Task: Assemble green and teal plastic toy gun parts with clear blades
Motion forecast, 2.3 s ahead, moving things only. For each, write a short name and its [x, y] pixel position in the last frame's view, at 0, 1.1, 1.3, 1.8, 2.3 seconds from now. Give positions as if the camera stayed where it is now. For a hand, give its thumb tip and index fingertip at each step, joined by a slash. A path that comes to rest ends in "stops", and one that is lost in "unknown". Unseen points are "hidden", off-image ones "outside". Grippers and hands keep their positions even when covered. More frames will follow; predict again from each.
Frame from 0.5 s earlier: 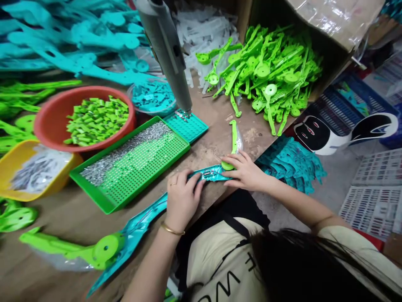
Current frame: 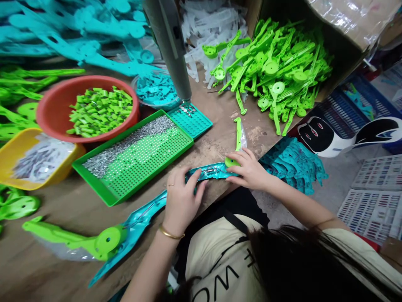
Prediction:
teal toy gun body with green arms and clear blades: [204, 173] [190, 178] [190, 178] [185, 185] [185, 179]
left hand: [204, 182]/[200, 171] [190, 183]/[193, 180] [191, 183]/[195, 180] [202, 195]/[193, 181] [202, 188]/[191, 174]
right hand: [227, 181]/[226, 172] [202, 181]/[202, 175] [202, 182]/[201, 174] [191, 178]/[187, 176] [196, 167]/[185, 166]

